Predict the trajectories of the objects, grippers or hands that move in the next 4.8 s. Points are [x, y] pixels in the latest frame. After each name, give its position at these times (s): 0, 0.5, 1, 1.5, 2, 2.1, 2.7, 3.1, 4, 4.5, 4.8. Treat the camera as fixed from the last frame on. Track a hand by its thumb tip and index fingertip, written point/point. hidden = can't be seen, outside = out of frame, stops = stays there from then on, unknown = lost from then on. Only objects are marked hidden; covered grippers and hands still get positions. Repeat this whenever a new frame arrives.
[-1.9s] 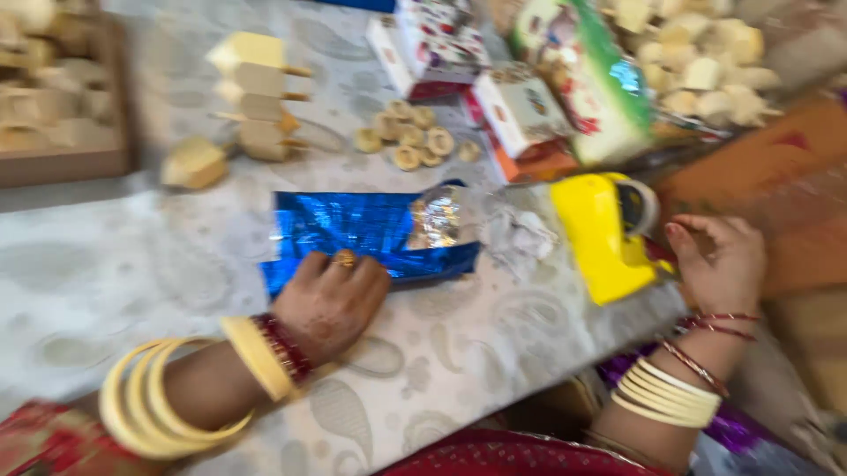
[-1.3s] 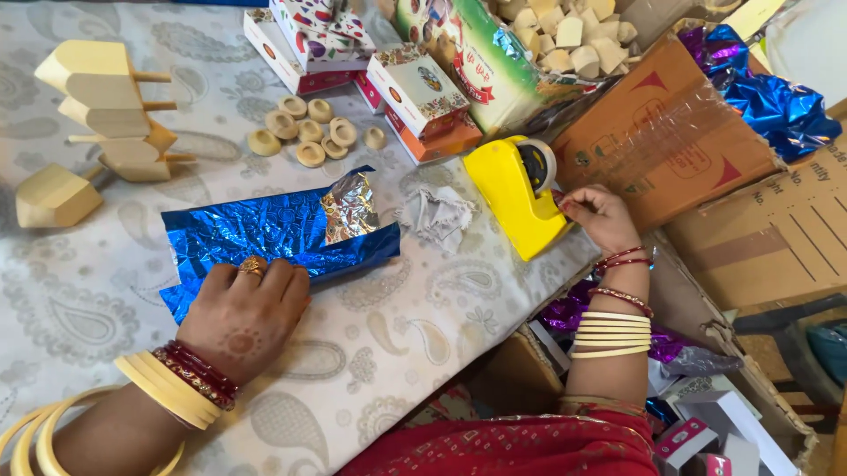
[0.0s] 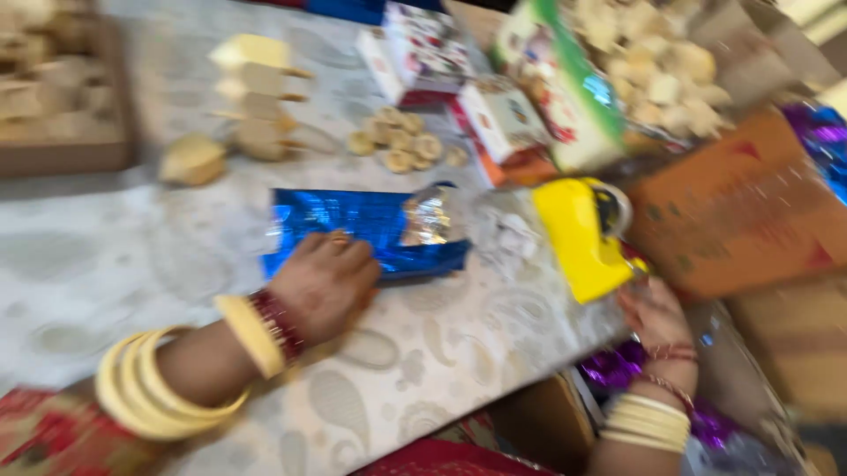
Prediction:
box wrapped in blue foil: [368, 234] [369, 231] [352, 218] [347, 219] [343, 228] [342, 218] [360, 214] [356, 219] [357, 225] [360, 218] [350, 216]
left hand: [370, 295]/[366, 282] [372, 287]/[366, 282] [354, 299]/[361, 286] [364, 293]/[369, 283] [348, 294]/[351, 284] [351, 295]/[360, 274] [369, 280]/[366, 263] [363, 289]/[361, 273] [367, 298]/[374, 284] [365, 286]/[362, 280] [373, 279]/[389, 247]
right hand: [616, 292]/[622, 279] [517, 295]/[514, 263] [409, 239]/[379, 206] [429, 250]/[387, 221] [456, 220]/[455, 201] [537, 199]/[544, 183] [666, 282]/[644, 286] [641, 291]/[638, 288] [411, 257]/[415, 241] [429, 228]/[434, 186] [419, 225]/[417, 171]

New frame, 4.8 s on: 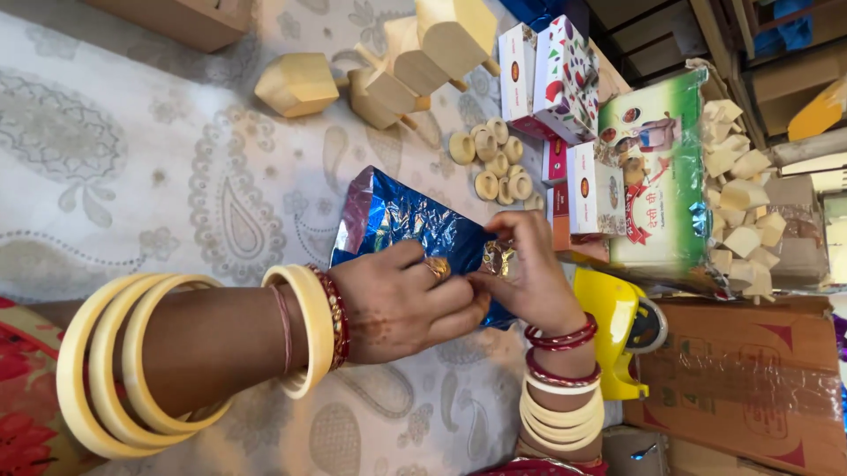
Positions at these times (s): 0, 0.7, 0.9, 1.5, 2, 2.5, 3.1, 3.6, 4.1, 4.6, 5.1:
box wrapped in blue foil: [423, 238] [455, 252] [451, 259] [477, 216] [478, 276] [483, 276] [480, 280] [469, 288] [444, 274] [454, 273] [453, 267]
left hand: [435, 328]/[469, 306] [415, 316]/[451, 207] [421, 301]/[451, 202] [453, 293]/[449, 188] [466, 269]/[489, 188] [454, 255]/[484, 229] [484, 275]/[498, 251] [424, 282]/[460, 287] [398, 268]/[432, 277] [430, 308]/[460, 281] [420, 268]/[470, 266]
right hand: [476, 274]/[501, 222] [525, 230]/[524, 218] [551, 246]/[554, 221] [540, 249]/[520, 200] [501, 287]/[529, 225] [579, 323]/[556, 220] [500, 268]/[512, 249] [483, 307]/[496, 275] [469, 281]/[484, 286] [471, 277]/[484, 287] [471, 272]/[485, 276]

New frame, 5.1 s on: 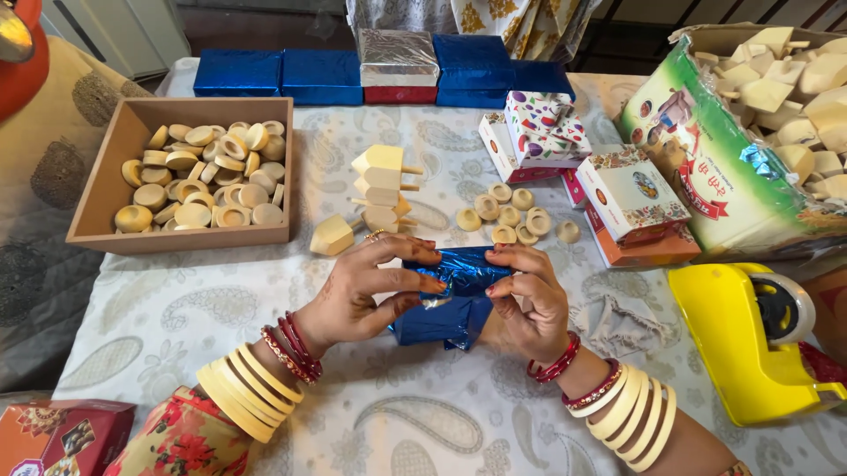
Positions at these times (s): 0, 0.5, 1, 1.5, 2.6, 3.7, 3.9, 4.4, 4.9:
box wrapped in blue foil: [450, 294] [449, 293] [445, 297] [444, 293] [449, 302] [446, 300] [430, 304] [437, 298] [449, 296]
left hand: [418, 302]/[439, 285] [420, 300]/[425, 301] [412, 298]/[418, 299] [411, 303]/[426, 298] [420, 304]/[425, 269] [436, 311]/[426, 295] [417, 300]/[395, 257] [427, 286]/[431, 241] [424, 300]/[426, 244]
right hand: [486, 295]/[494, 293] [484, 294]/[506, 280] [483, 292]/[492, 293] [483, 294]/[492, 295] [485, 315]/[519, 270] [490, 302]/[479, 291] [487, 310]/[479, 290] [504, 317]/[501, 277] [499, 294]/[502, 239]

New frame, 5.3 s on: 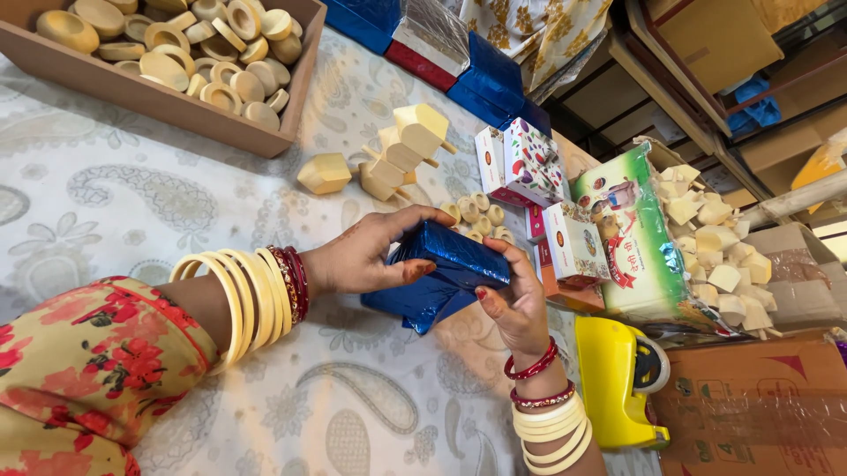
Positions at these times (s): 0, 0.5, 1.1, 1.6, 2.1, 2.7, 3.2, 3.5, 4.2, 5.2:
box wrapped in blue foil: [437, 272] [442, 275] [442, 275] [439, 275] [429, 275] [427, 282] [414, 278] [417, 269] [430, 287] [436, 279]
left hand: [427, 271]/[447, 222] [426, 273]/[451, 219] [437, 282]/[454, 235] [441, 277]/[453, 236] [416, 275]/[427, 237] [412, 282]/[425, 244] [404, 279]/[415, 238] [417, 272]/[419, 235] [431, 289]/[424, 244] [431, 285]/[421, 236]
right hand: [479, 292]/[489, 242] [475, 287]/[476, 241] [461, 292]/[475, 248] [646, 363]/[709, 334] [684, 459]/[675, 445] [647, 441]/[645, 438] [641, 465]/[658, 460] [633, 468]/[657, 467] [635, 463]/[658, 427] [487, 298]/[511, 279]

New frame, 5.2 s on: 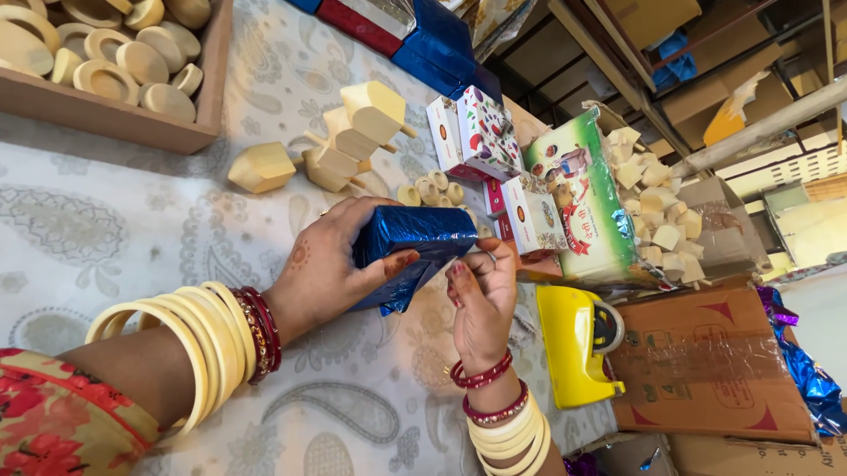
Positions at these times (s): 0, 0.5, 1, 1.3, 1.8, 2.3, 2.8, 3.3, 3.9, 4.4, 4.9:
box wrapped in blue foil: [410, 251] [413, 252] [412, 253] [414, 252] [410, 253] [413, 255] [405, 261] [424, 259] [421, 253] [422, 239] [412, 230]
left hand: [410, 259]/[393, 208] [409, 263]/[397, 208] [409, 265]/[398, 211] [409, 266]/[398, 210] [409, 264]/[398, 210] [409, 268]/[402, 213] [401, 259]/[400, 216] [419, 285]/[414, 201] [403, 256]/[397, 196] [397, 247]/[368, 204] [397, 242]/[367, 195]
right hand: [461, 265]/[481, 244] [468, 264]/[497, 247] [461, 259]/[485, 246] [458, 257]/[477, 238] [443, 269]/[456, 245] [469, 265]/[469, 240] [456, 273]/[437, 242] [457, 271]/[454, 221] [442, 276]/[439, 228] [458, 243]/[452, 218] [461, 251]/[467, 210]

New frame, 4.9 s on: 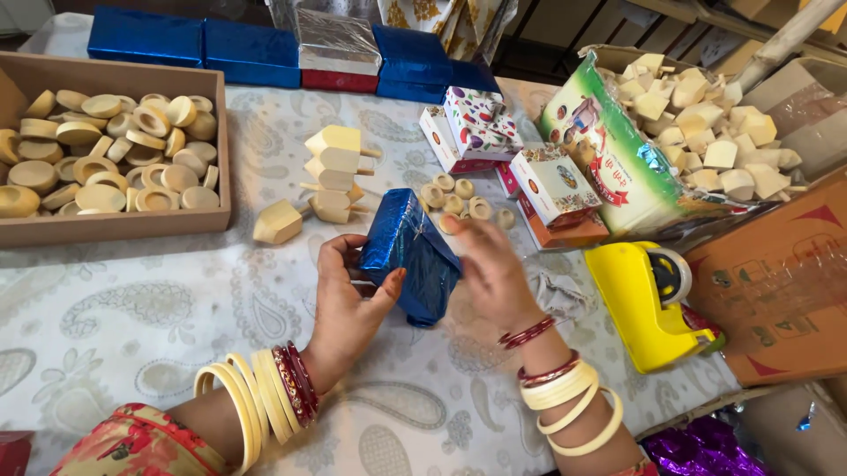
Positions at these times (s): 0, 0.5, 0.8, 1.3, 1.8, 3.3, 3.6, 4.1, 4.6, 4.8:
box wrapped in blue foil: [413, 255] [413, 257] [412, 256] [438, 258] [429, 258] [419, 266] [415, 263] [421, 261] [469, 265] [477, 259]
left hand: [401, 271]/[363, 239] [397, 275]/[362, 243] [403, 279]/[365, 243] [426, 285]/[396, 252] [413, 282]/[381, 251] [415, 287]/[389, 251] [416, 291]/[392, 257] [409, 288]/[385, 256] [394, 281]/[380, 240] [410, 296]/[408, 247]
right hand: [469, 258]/[448, 221] [470, 258]/[443, 221] [689, 291]/[709, 264] [729, 329]/[713, 330] [716, 322]/[714, 322] [445, 282]/[450, 227] [428, 280]/[437, 222] [432, 279]/[477, 200] [502, 248]/[513, 200] [498, 264]/[546, 188]

